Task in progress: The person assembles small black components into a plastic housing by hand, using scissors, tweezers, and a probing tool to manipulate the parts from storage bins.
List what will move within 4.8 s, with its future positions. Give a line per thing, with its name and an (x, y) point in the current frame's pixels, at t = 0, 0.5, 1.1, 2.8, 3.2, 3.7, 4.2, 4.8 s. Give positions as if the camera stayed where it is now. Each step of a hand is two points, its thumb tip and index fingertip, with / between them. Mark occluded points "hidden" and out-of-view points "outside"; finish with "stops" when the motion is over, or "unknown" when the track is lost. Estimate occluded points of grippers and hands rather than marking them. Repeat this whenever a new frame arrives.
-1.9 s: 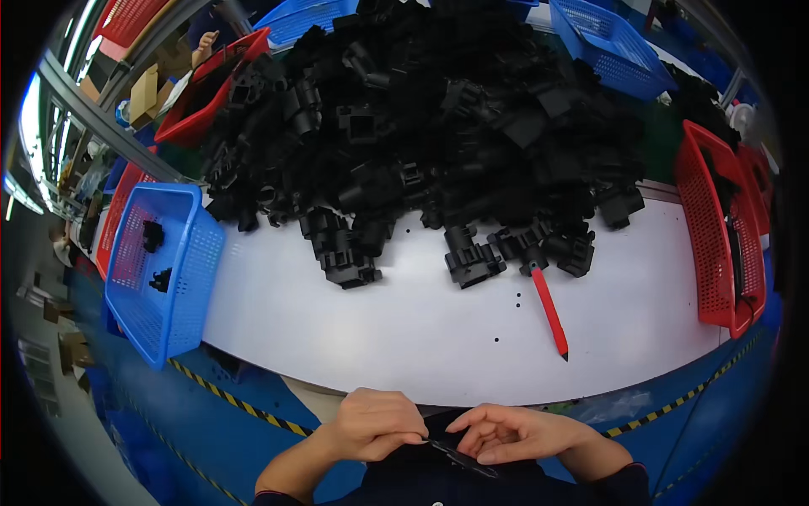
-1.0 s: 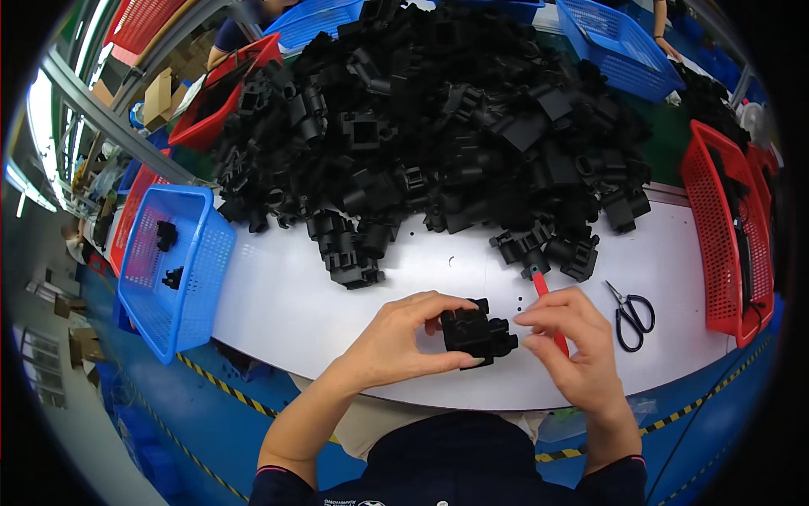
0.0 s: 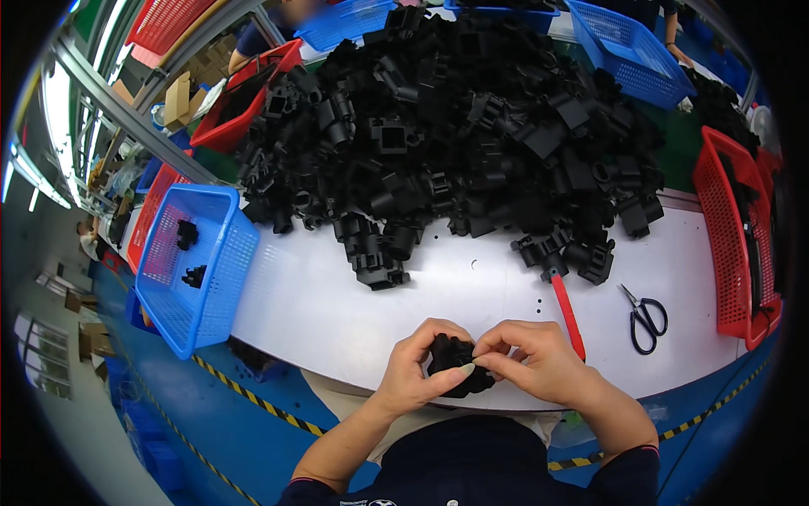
black plastic housing: (458, 366) (453, 372) (447, 377) (459, 373) (436, 355) (370, 348) (428, 365) (432, 387)
left hand: (468, 371)/(467, 340) (454, 359)/(453, 346) (440, 368)/(445, 348) (462, 399)/(454, 362) (440, 387)/(417, 353) (339, 352)/(365, 321) (425, 396)/(410, 342) (420, 397)/(422, 345)
right hand: (484, 362)/(483, 356) (474, 367)/(472, 359) (463, 359)/(466, 365) (476, 347)/(470, 348) (472, 309)/(467, 312) (476, 336)/(466, 329) (465, 381)/(465, 341) (470, 400)/(469, 387)

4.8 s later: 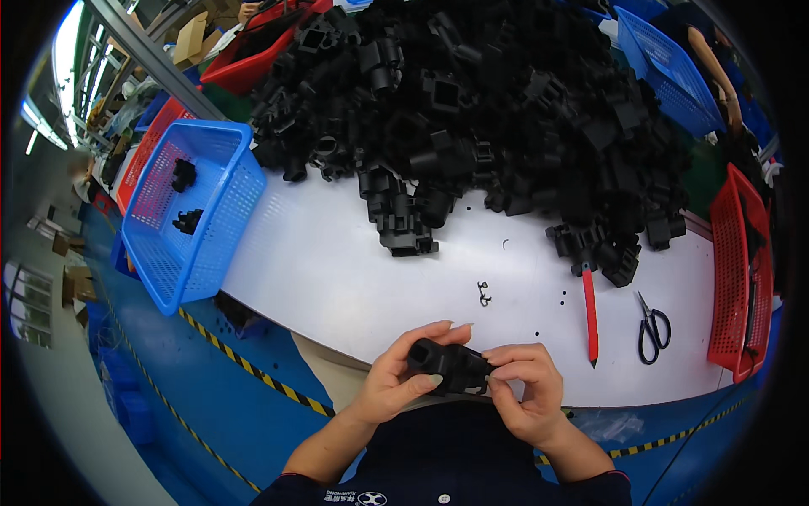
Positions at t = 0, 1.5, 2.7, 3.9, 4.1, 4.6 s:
black plastic housing: (450, 367) (443, 368) (446, 381) (453, 404) (452, 400) (463, 401)
flat red probing tool: (590, 315) (590, 315) (590, 315) (559, 370) (558, 384) (554, 356)
left hand: (440, 378)/(444, 320) (418, 342)/(428, 337) (437, 386)/(434, 351) (439, 380)/(457, 380) (438, 376)/(458, 377) (442, 375)/(467, 372)
right hand: (489, 384)/(494, 371) (508, 346)/(506, 341) (619, 340)/(621, 322) (493, 386)/(484, 367) (487, 386)/(480, 368) (482, 355)/(479, 344)

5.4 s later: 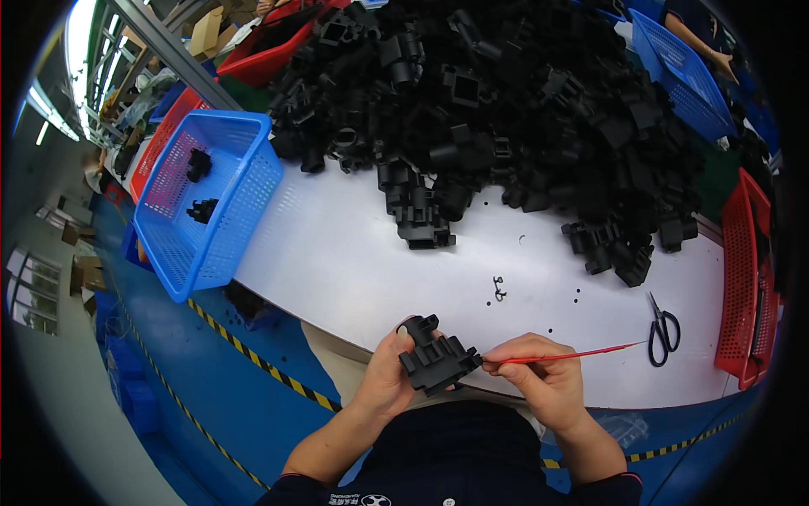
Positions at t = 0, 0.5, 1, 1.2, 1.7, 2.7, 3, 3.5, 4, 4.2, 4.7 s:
black plastic housing: (437, 358) (410, 355) (450, 364) (442, 368) (445, 367) (441, 360) (443, 358) (426, 360) (436, 372) (449, 371) (459, 364)
flat red probing tool: (564, 355) (550, 360) (582, 367) (571, 363) (531, 428) (540, 399) (519, 446) (536, 304) (540, 375) (539, 379) (551, 381)
left hand: (396, 331)/(435, 329) (376, 324)/(411, 329) (416, 338)/(444, 333) (412, 345)/(435, 337) (416, 347)/(438, 342) (419, 351)/(429, 336) (423, 350)/(429, 338) (395, 345)/(429, 328) (406, 369)/(422, 344) (426, 383)/(423, 356) (430, 360)/(451, 336)
right hand: (501, 367)/(492, 356) (488, 376)/(473, 365) (515, 382)/(505, 370) (513, 381)/(501, 370) (491, 374)/(489, 365) (462, 407)/(459, 394) (454, 405)/(451, 395) (505, 307)/(503, 300) (484, 410)/(467, 403) (478, 408)/(461, 397) (494, 395)/(480, 386)

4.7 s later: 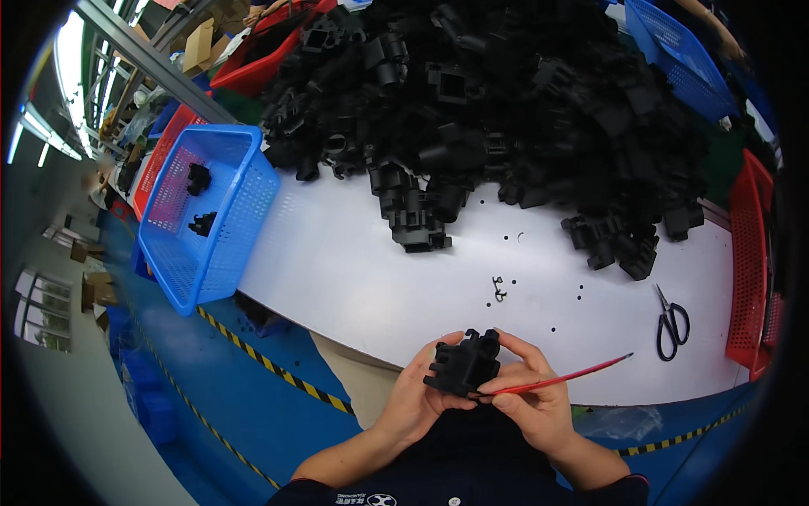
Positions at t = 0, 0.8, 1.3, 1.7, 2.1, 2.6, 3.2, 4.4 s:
black plastic housing: (464, 364) (479, 370) (482, 366) (465, 372) (440, 364) (450, 349) stops
black scissors: (670, 324) (669, 321) (667, 319) (669, 328) (524, 418) (516, 408) (505, 406) (511, 402)
flat red probing tool: (556, 379) (610, 324) stops
left hand: (434, 362)/(457, 336) (438, 357)/(481, 331) (475, 392)/(473, 356) (464, 395)/(455, 350) (406, 326)/(441, 327) (431, 333)/(450, 309) (436, 355)/(422, 335) (441, 364)/(426, 339)
right hand: (499, 396)/(486, 386) (679, 354)/(687, 324) (676, 349)/(682, 311) (673, 357)/(685, 311) (528, 430)/(508, 393) (515, 413)/(490, 389) (519, 409)/(474, 398) (518, 405)/(478, 392)

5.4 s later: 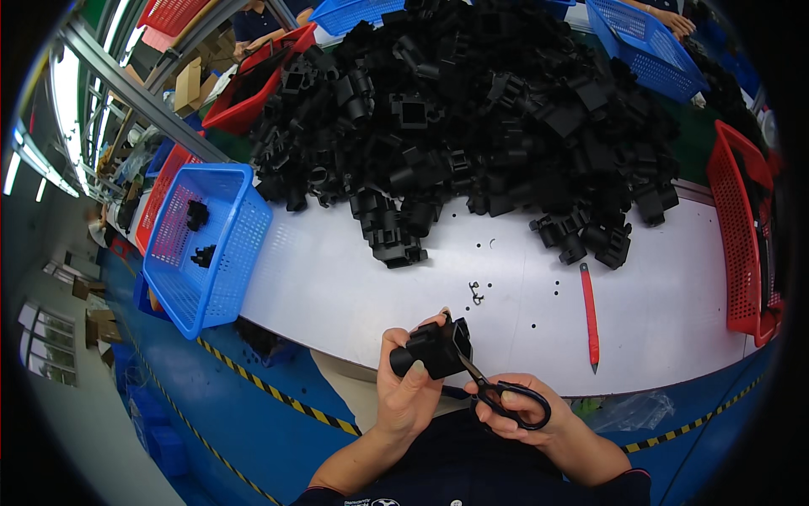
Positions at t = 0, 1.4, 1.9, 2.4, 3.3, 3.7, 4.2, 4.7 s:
black plastic housing: hidden (447, 366) (450, 370) (455, 372) (453, 374) (454, 374) (457, 376) (475, 354)
black scissors: (497, 392) (523, 355) (521, 358) (526, 361) (519, 361) (517, 361) (513, 361) (535, 349)
right hand: (505, 395)/(469, 386) (530, 371)/(512, 345) (539, 372)/(510, 346) (534, 375)/(518, 351) (534, 378)/(510, 349) (531, 379)/(506, 350) (521, 378)/(502, 350) (498, 380)/(515, 325)

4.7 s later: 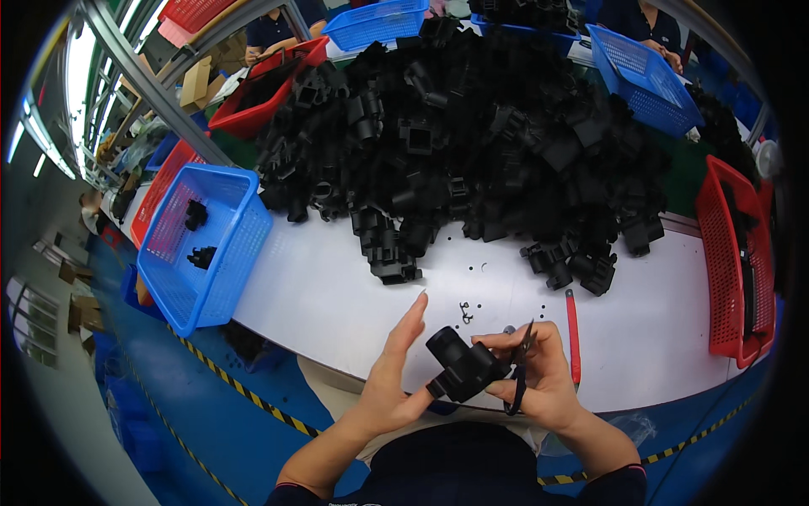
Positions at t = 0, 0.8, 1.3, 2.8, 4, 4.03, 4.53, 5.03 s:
black plastic housing: (464, 367) (449, 373) (453, 374) (445, 377) (448, 383) (449, 382) (450, 390) (453, 383)
black scissors: (521, 364) (514, 366) (518, 372) (508, 394) (503, 373) (504, 373) (505, 377) (514, 376)
left hand: (441, 379)/(415, 305) (418, 396)/(441, 329) (409, 387)/(436, 324) (423, 374)/(443, 327) (409, 363)/(452, 344) (409, 363)/(450, 343) (406, 368)/(458, 349) (415, 381)/(447, 353)
right hand: (485, 392)/(504, 341) (482, 384)/(507, 344) (488, 390)/(507, 354) (479, 414)/(504, 375) (482, 386)/(495, 348) (482, 387)/(495, 349) (486, 393)/(494, 357) (491, 389)/(502, 358)

